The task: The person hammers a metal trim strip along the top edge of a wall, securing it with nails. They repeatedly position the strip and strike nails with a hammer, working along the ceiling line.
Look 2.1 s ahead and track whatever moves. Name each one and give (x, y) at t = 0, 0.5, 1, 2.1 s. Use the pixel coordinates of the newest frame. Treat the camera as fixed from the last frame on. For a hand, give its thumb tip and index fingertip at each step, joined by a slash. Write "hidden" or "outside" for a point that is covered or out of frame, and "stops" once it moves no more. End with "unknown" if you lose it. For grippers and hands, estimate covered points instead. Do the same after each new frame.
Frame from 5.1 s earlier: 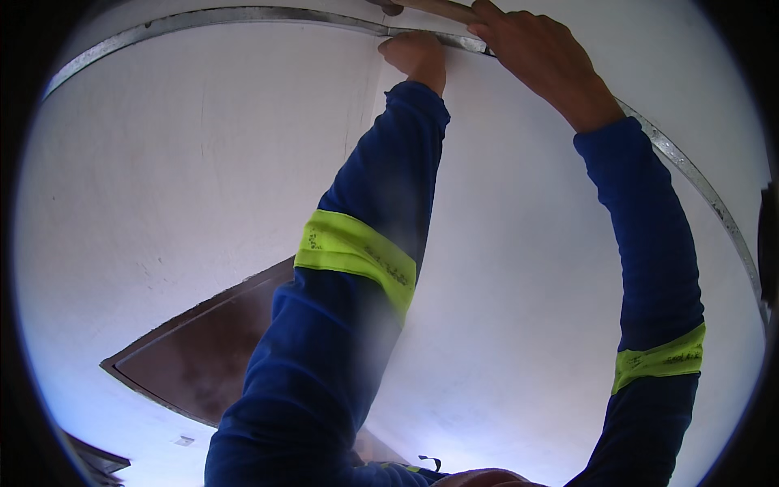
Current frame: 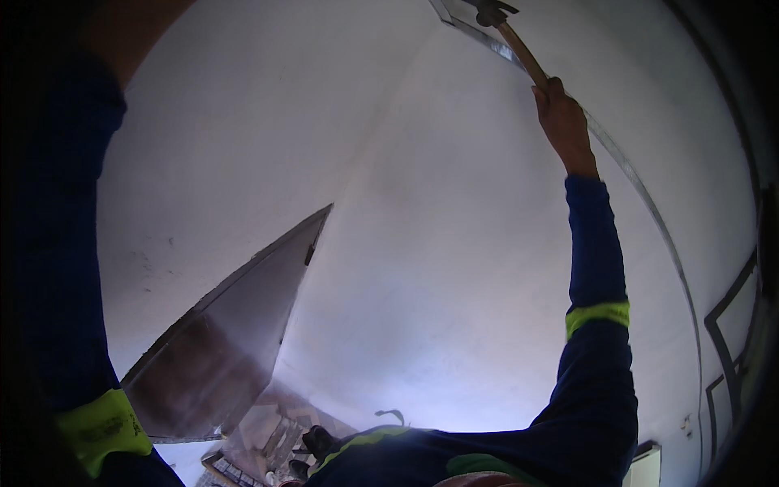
claw hammer with wooden handle: (517, 46) (523, 37) (531, 58) (506, 83)
right hand: (532, 85)/(546, 82) (533, 81)/(549, 79) (538, 102)/(551, 108) (529, 102)/(549, 90)

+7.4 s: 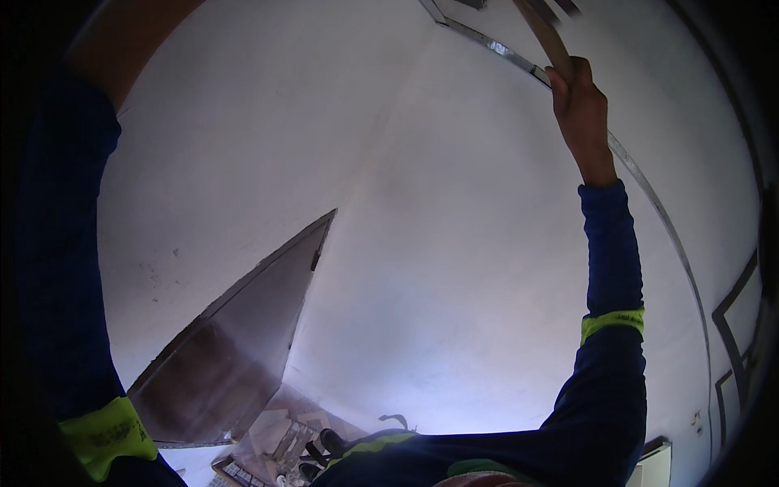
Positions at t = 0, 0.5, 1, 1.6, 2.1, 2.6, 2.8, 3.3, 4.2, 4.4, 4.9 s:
claw hammer with wooden handle: (544, 33) (578, 31) (530, 43) (490, 118) (520, 94) (370, 367) (359, 393) (350, 382) (631, 134) (629, 116) (617, 106)
right hand: (548, 73)/(564, 76) (566, 66)/(583, 62) (541, 76)/(557, 77) (529, 127)/(533, 113) (549, 121)/(557, 111) (381, 385)/(384, 392) (367, 408)/(374, 416) (362, 398)/(365, 398) (635, 187)/(644, 166) (639, 142)/(641, 120) (631, 142)/(627, 124)

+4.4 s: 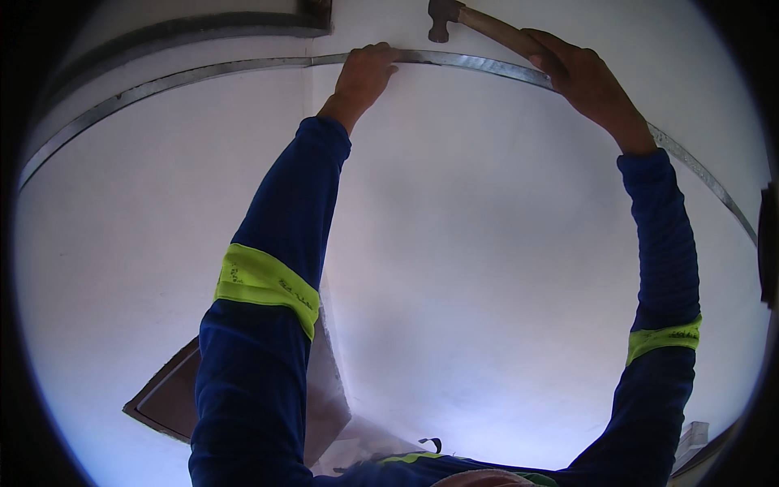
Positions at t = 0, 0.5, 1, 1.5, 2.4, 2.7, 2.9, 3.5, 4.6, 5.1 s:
claw hammer with wooden handle: (493, 28) (495, 29) (487, 39) (460, 23) (466, 64) (465, 325) (425, 378) (562, 245) (506, 336) (365, 372)
left hand: (393, 67)/(396, 58) (401, 64)/(400, 61) (396, 66)/(400, 65) (400, 62)/(398, 59) (383, 66)/(381, 61) (416, 77)/(418, 64) (445, 76)/(444, 63) (473, 79)/(480, 74) (401, 157)/(418, 124) (54, 168)/(55, 155)
right hand: (527, 50)/(518, 21) (533, 58)/(533, 42) (527, 61)/(527, 42) (520, 55)/(503, 18) (531, 123)/(527, 83) (465, 360)/(477, 341) (439, 407)/(444, 393) (539, 295)/(554, 271) (490, 366)/(490, 364) (384, 401)/(389, 396)

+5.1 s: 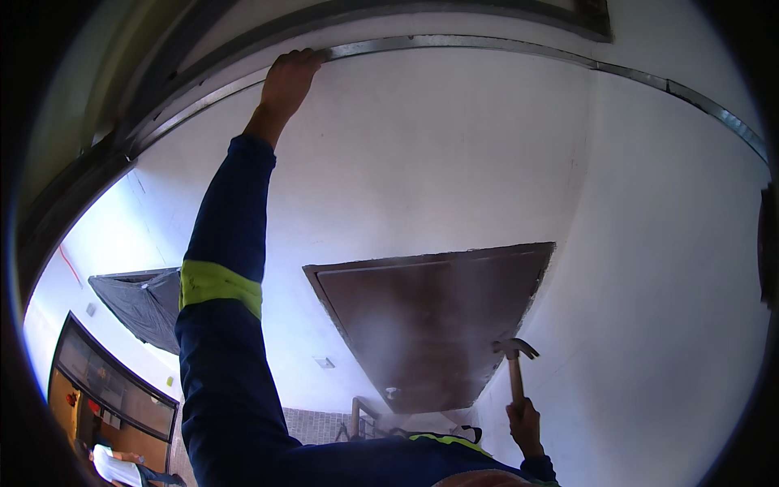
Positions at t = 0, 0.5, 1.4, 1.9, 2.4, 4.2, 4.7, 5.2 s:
claw hammer with wooden handle: (516, 375) (488, 325) (469, 173) (487, 219) (470, 365) (463, 388) (470, 388) (488, 439)
left hand: (314, 67)/(318, 58) (312, 63)/(321, 55) (326, 63)/(335, 52) (315, 59)/(321, 52) (317, 68)/(319, 53) (364, 466)/(365, 467) (330, 449)/(327, 447) (309, 401)/(309, 398)
right hand: (507, 409)/(515, 408) (496, 354)/(501, 348) (477, 218)/(473, 216) (487, 264)/(479, 265) (476, 390)/(478, 394) (471, 405)/(478, 407) (481, 410)/(487, 412) (490, 470)/(497, 473)

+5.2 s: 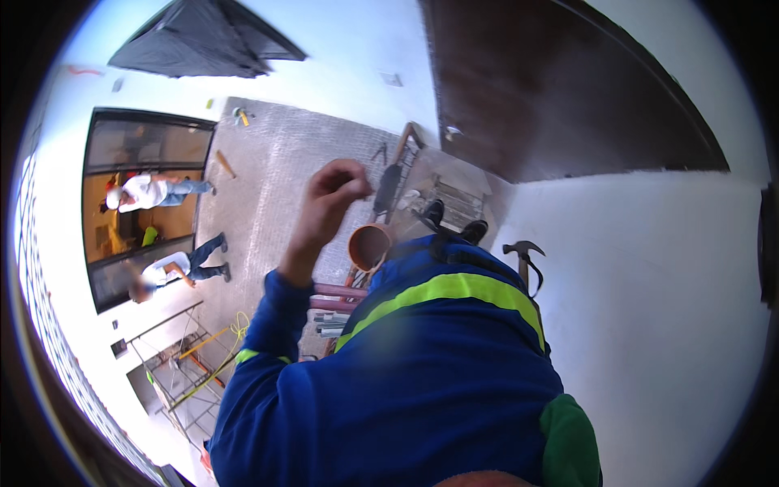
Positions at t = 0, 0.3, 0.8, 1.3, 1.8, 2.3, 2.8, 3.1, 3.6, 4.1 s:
claw hammer with wooden handle: (525, 268) hidden hidden hidden hidden (532, 268) (539, 279) (560, 277) hidden hidden
left hand: (362, 183)/(362, 178) (479, 252)/(493, 261) (475, 411)/(488, 412) (467, 439)/(475, 432) (453, 486)/(463, 472) unknown
right hand: (507, 303)/(509, 308) (496, 291)/(501, 296) (496, 293)/(502, 298) (497, 283)/(504, 289) (505, 284)/(512, 290) (516, 279)/(517, 286) (519, 291)/(516, 299) (535, 294)/(534, 299) unknown

